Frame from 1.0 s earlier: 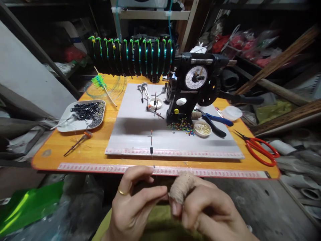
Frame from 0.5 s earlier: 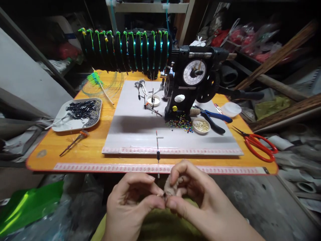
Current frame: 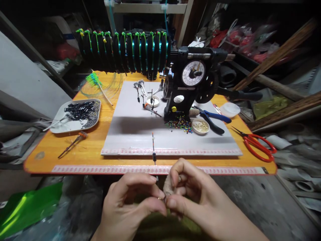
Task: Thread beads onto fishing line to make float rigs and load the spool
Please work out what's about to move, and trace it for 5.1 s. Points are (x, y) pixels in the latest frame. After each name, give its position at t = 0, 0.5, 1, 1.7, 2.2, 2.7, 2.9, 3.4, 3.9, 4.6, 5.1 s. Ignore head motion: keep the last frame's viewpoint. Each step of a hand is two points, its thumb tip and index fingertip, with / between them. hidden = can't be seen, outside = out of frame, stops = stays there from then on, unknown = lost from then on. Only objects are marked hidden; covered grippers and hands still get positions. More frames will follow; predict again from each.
fishing line rig with black float seat: (154, 157) (156, 146) (158, 144) (163, 150) (158, 144) (152, 149) (145, 150) (141, 141) (151, 143) stops
left hand: (162, 205)/(154, 185) (164, 189)/(195, 180) (159, 163)/(157, 137) (165, 169)/(164, 137) (165, 162)/(180, 142) (154, 163)/(162, 165) (150, 164)/(157, 167) (151, 157)/(157, 158) (159, 158)/(165, 158) (158, 158)/(160, 165) (153, 160)/(157, 162)
right hand: (164, 207)/(174, 190) (164, 174)/(171, 173) (173, 177)/(176, 170) (185, 171)/(196, 171) (185, 162)/(191, 160) (179, 159)/(189, 156) (176, 163)/(171, 161) (178, 163)/(173, 168) (174, 165)/(173, 168) (164, 164)/(164, 171) (166, 157)/(161, 161)

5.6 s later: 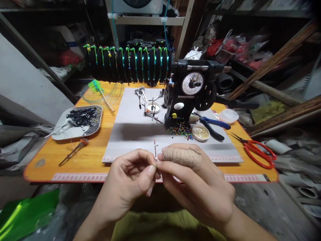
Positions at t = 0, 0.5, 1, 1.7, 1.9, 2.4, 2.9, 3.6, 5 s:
fishing line rig with black float seat: (156, 157) (151, 155) (153, 154) (155, 155) (153, 155) (151, 155) (151, 156) (150, 157) (164, 141)
left hand: (157, 166)/(156, 170) (157, 168)/(159, 172) (158, 168)/(159, 174) (160, 169)/(158, 177) (159, 171)/(161, 176) (156, 173)/(158, 171) (156, 176)/(159, 179) (157, 176)/(159, 179) (153, 158)/(156, 160)
right hand: (168, 171)/(157, 167) (169, 169)/(162, 167) (172, 169)/(165, 168) (170, 168)/(163, 173) (171, 171)/(166, 172) (175, 172)/(172, 173) (170, 173)/(166, 177) (168, 177)/(167, 174) (171, 159)/(168, 162)

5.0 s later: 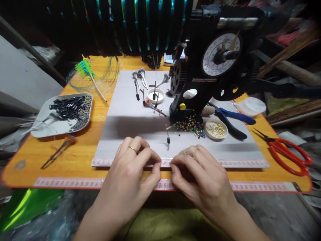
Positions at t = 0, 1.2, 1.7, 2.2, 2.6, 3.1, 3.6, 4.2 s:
fishing line rig with black float seat: (169, 140) (153, 141) (162, 140) (166, 141) (165, 140) (162, 142) (167, 166) (170, 171)
left hand: (154, 163)/(158, 166) (143, 159)/(145, 165) (143, 160)/(145, 166) (143, 160)/(146, 165) (143, 161)/(144, 166) (142, 159)/(143, 166) (158, 206)/(167, 211) (185, 187)/(193, 188)
right hand: (176, 164)/(173, 168) (166, 163)/(165, 167) (173, 163)/(171, 166) (176, 164)/(173, 166) (176, 164)/(173, 166) (177, 165)/(172, 167) (187, 204)/(186, 205) (198, 229)/(195, 229)

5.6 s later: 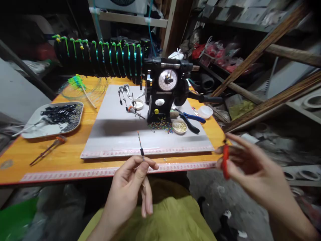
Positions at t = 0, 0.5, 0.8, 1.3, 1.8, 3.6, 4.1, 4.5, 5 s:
red-handled scissors: (226, 158) (180, 209) (179, 206) (224, 135) (219, 136) stops
fishing line rig with black float seat: (142, 152) (141, 153) (140, 152) (136, 153) (133, 156) (129, 123) stops
left hand: (151, 160)/(153, 169) (148, 162)/(149, 169) (147, 161)/(150, 168) (142, 165)/(147, 174) (143, 181)/(147, 173) unknown
right hand: (222, 159)/(224, 136) (166, 213)/(151, 191) (163, 208)/(148, 189) (222, 135)/(221, 129) (131, 143)/(123, 137) (117, 181)/(104, 176) unknown

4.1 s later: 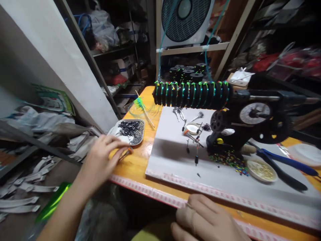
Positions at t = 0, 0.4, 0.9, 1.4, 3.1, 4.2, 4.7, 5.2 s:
small metal swivel: hidden hidden (173, 196) (195, 225) (194, 225) hidden hidden hidden
left hand: (126, 151)/(130, 150) (128, 138)/(129, 140) (169, 193)/(166, 197) (197, 219)/(183, 212) (193, 220)/(183, 210) unknown

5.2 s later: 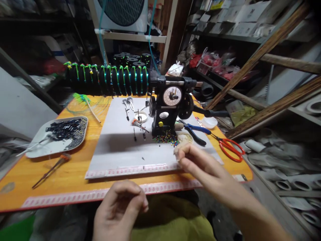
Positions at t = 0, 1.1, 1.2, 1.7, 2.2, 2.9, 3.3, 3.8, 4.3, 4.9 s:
fishing line rig with black float seat: (144, 135) (132, 140) (131, 141) (133, 142) (139, 141) (129, 142) (127, 142) (131, 147) (140, 145) (140, 142)
tiny gold ring: (177, 158) (142, 185) (142, 186) (142, 195) (141, 195) (141, 207) (142, 195) (143, 182) hidden hidden
right hand: (182, 157)/(182, 164) (149, 184)/(144, 187) (148, 186)/(145, 187) (143, 198)/(144, 194) (143, 197)/(142, 197) (144, 199)/(140, 209) (153, 220)/(149, 235) (146, 179)/(152, 175) (145, 177)/(154, 174) (159, 175)/(157, 173)

